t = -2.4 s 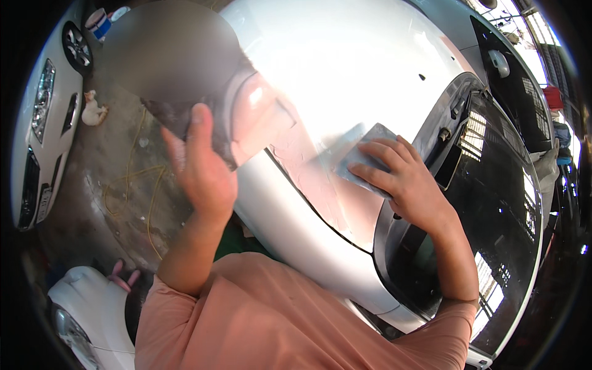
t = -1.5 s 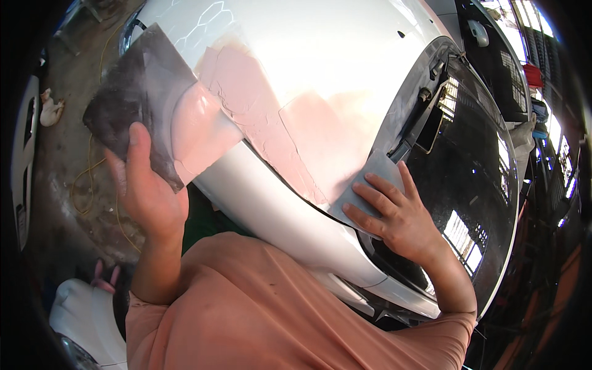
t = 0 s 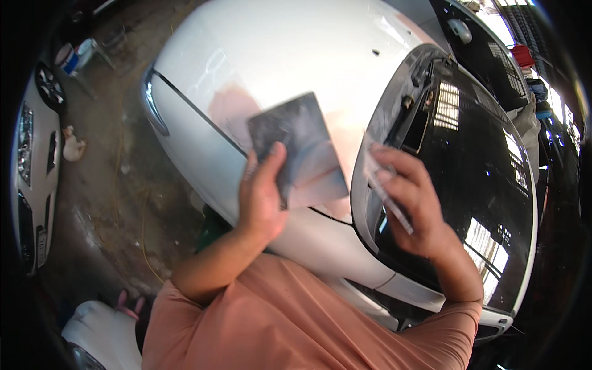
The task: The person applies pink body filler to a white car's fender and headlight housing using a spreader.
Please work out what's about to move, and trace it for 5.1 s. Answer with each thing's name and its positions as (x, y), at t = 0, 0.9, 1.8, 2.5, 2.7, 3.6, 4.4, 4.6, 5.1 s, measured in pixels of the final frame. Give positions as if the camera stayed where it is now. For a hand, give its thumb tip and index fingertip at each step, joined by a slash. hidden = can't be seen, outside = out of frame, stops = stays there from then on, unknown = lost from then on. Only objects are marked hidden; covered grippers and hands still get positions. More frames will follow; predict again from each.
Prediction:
dark metal mixing plate with pink filler: (298, 152) outside (218, 6) (147, 151) (149, 156) (158, 154) (188, 161) (201, 165) (289, 166)
small grey-blue filler spreader: (385, 190) (343, 115) (308, 57) (251, 93) (242, 91) (240, 100) (324, 174) (341, 186) (392, 194)
left hand: (273, 145)/(277, 131) outside (203, 19)/(205, 10) (129, 159)/(129, 146) (132, 164)/(133, 151) (141, 161)/(141, 151) (172, 167)/(170, 150) (186, 170)/(183, 150) (262, 160)/(274, 147)
right hand: (374, 212)/(371, 180) (353, 155)/(332, 124) (307, 96)/(271, 64) (269, 99)/(234, 105) (256, 90)/(229, 96) (251, 109)/(226, 111) (338, 194)/(300, 193) (355, 210)/(321, 208) (384, 218)/(372, 196)

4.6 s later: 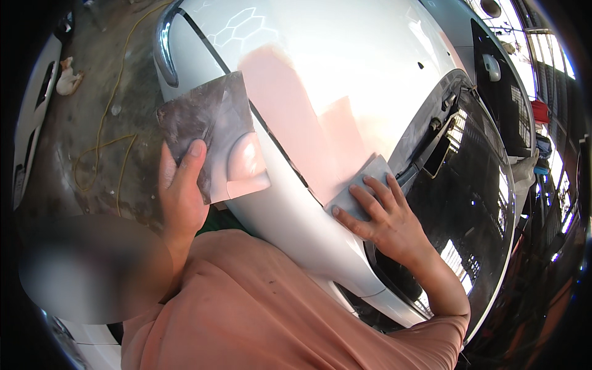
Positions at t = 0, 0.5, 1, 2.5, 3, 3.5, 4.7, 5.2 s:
dark metal mixing plate with pink filler: (214, 138) (321, 164) (328, 94) (138, 111) (144, 109) (142, 110) (195, 146) (267, 170)
small grey-blue filler spreader: (361, 192) (420, 224) (441, 189) (274, 56) (281, 56) (275, 51) (359, 193) (421, 223)
left hand: (195, 142)/(193, 112) (295, 152)/(306, 135) (313, 90)/(310, 59) (124, 124)/(119, 111) (130, 121)/(127, 110) (129, 123)/(129, 110) (183, 161)/(173, 132) (241, 175)/(242, 141)
right hand: (368, 220)/(336, 212) (399, 240)/(411, 228) (426, 215)/(425, 187) (283, 64)/(253, 59) (295, 62)/(259, 58) (296, 56)/(252, 55) (367, 215)/(332, 210) (410, 241)/(413, 230)

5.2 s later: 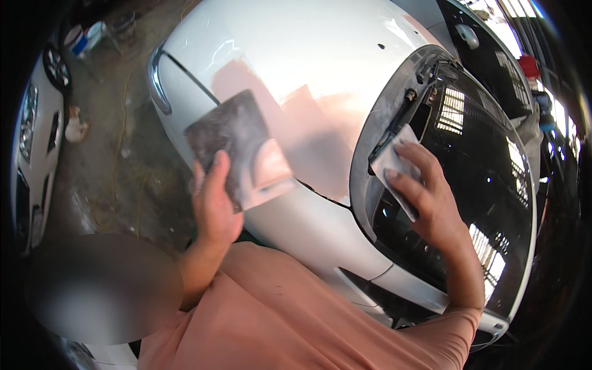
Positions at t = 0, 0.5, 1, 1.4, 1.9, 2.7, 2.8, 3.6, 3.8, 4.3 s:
dark metal mixing plate with pink filler: (239, 151) (203, 96) (150, 140) (164, 142) (199, 124) (265, 151) (296, 165) (258, 7) outside (225, 31)
small grey-blue filler spreader: (398, 171) (392, 143) (304, 87) (285, 82) (354, 166) (422, 232) (374, 250) (261, 78) (222, 112) (394, 250)
left hand: (215, 154)/(217, 133) (173, 95)/(189, 74) (128, 143)/(132, 121) (145, 145)/(147, 128) (180, 123)/(183, 106) (247, 142)/(251, 124) (285, 152)/(291, 137) (229, 7)/outside outside (208, 15)/(211, 10)
right hand: (397, 198)/(385, 175) (401, 169)/(378, 143) (318, 100)/(292, 87) (303, 92)/(278, 83) (369, 187)/(339, 177) (399, 247)/(430, 219) (338, 260)/(377, 229) (223, 117)/(224, 68) (207, 141)/(213, 88) (416, 286)/(412, 245)

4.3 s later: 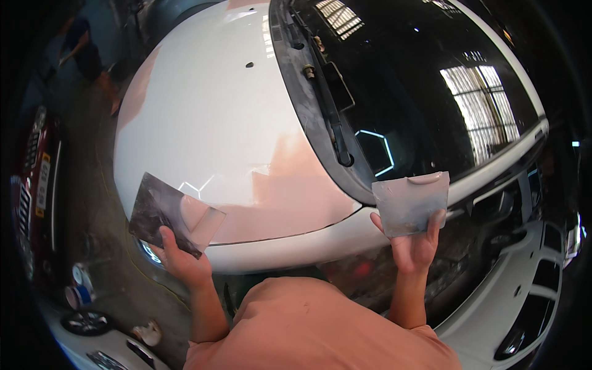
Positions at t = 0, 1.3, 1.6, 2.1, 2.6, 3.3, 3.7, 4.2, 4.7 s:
dark metal mixing plate with pink filler: (176, 216) (188, 244) (192, 238) (193, 237) (195, 237) (198, 237) (199, 244) (204, 237) (238, 194)
small grey-blue filler spreader: (412, 203) (285, 152) (305, 165) (295, 149) (303, 146) (311, 150) (289, 140) (323, 179) (304, 160)
left hand: (159, 229)/(148, 213) (178, 264)/(166, 255) (183, 257)/(169, 247) (182, 256)/(170, 245) unknown
right hand: (445, 213)/(420, 184) (304, 171)/(282, 156) (322, 184)/(298, 170) (309, 168)/(290, 150) (316, 164)/(297, 141) (325, 174)/(304, 152) (300, 157)/(281, 140) (335, 201)/(315, 183) (330, 200)/(294, 149)

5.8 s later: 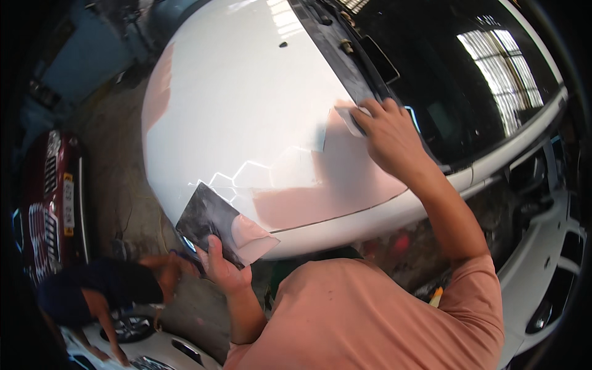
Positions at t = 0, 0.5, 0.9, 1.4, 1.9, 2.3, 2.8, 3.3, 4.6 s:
dark metal mixing plate with pink filler: (225, 228) (213, 215) (215, 203) (343, 245) (417, 293) (444, 287) (432, 288) (360, 297) (208, 217)
small grey-blue filler spreader: (353, 120) (321, 154) (312, 245) (372, 301) (455, 296) (420, 314) (434, 323) (439, 261) (269, 210)
left hand: (214, 239)/(197, 218) (196, 217)/(197, 197) (195, 203)/(203, 186) (329, 238)/(336, 223) (416, 290)/(420, 273) (439, 296)/(437, 271) (433, 287)/(431, 267) (352, 297)/(352, 272) (189, 208)/(207, 193)
right hand: (375, 128)/(359, 113) (336, 162)/(334, 156) (331, 264)/(314, 235) (358, 309)/(368, 298) (439, 307)/(458, 294) (411, 323)/(413, 317) (428, 320)/(439, 323) (444, 272)/(448, 255) (283, 229)/(278, 204)

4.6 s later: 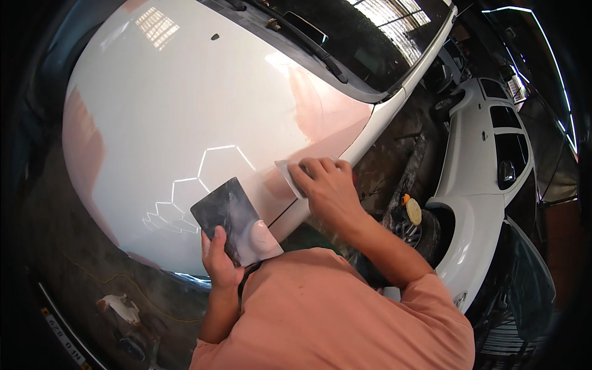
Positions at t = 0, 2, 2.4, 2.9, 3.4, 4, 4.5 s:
dark metal mixing plate with pink filler: (236, 224) (286, 289) (232, 361) outside hidden hidden (90, 288)
small grey-blue filler spreader: (291, 178) (303, 204) (257, 292) outside outside (88, 307) (88, 325)
left hand: (216, 227)/(216, 204) (283, 301)/(272, 292) outside/(227, 366) unknown
right hand: (312, 185)/(298, 168) (315, 214)/(296, 200) (269, 287)/(244, 294) outside outside (92, 304)/(82, 295) (89, 330)/(81, 322)

